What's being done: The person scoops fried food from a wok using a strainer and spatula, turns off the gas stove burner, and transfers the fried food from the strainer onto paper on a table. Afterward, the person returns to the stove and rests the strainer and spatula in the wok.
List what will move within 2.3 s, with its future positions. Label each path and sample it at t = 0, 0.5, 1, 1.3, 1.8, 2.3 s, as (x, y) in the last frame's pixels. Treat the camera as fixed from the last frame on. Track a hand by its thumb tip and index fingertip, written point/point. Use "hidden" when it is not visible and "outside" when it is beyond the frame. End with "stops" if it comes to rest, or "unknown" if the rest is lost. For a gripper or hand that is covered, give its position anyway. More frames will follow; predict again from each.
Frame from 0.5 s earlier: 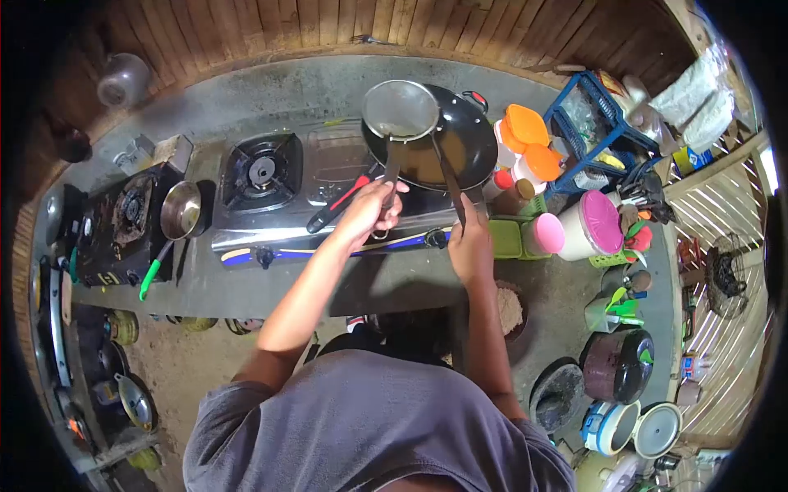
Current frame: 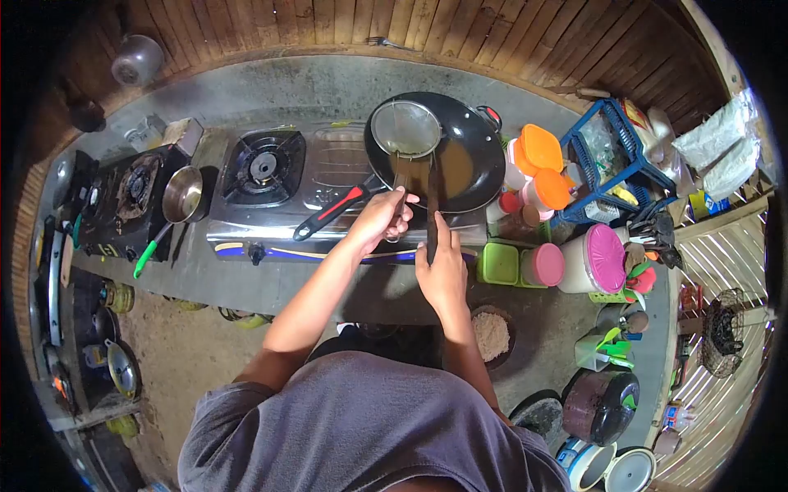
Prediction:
round metal mesh strainer: (405, 143) (411, 154) (409, 137) (419, 137) (432, 149) (435, 149)
left hand: (401, 187)/(417, 199) (401, 224)/(408, 224) (399, 200)/(401, 209) (407, 193)/(407, 199) (403, 224)/(407, 215) (372, 262)/(376, 270)
right hand: (424, 246)/(443, 212) (416, 245)/(444, 210) (411, 253)/(431, 217) (408, 251)/(432, 214) (418, 249)/(442, 217) (456, 293)/(488, 269)

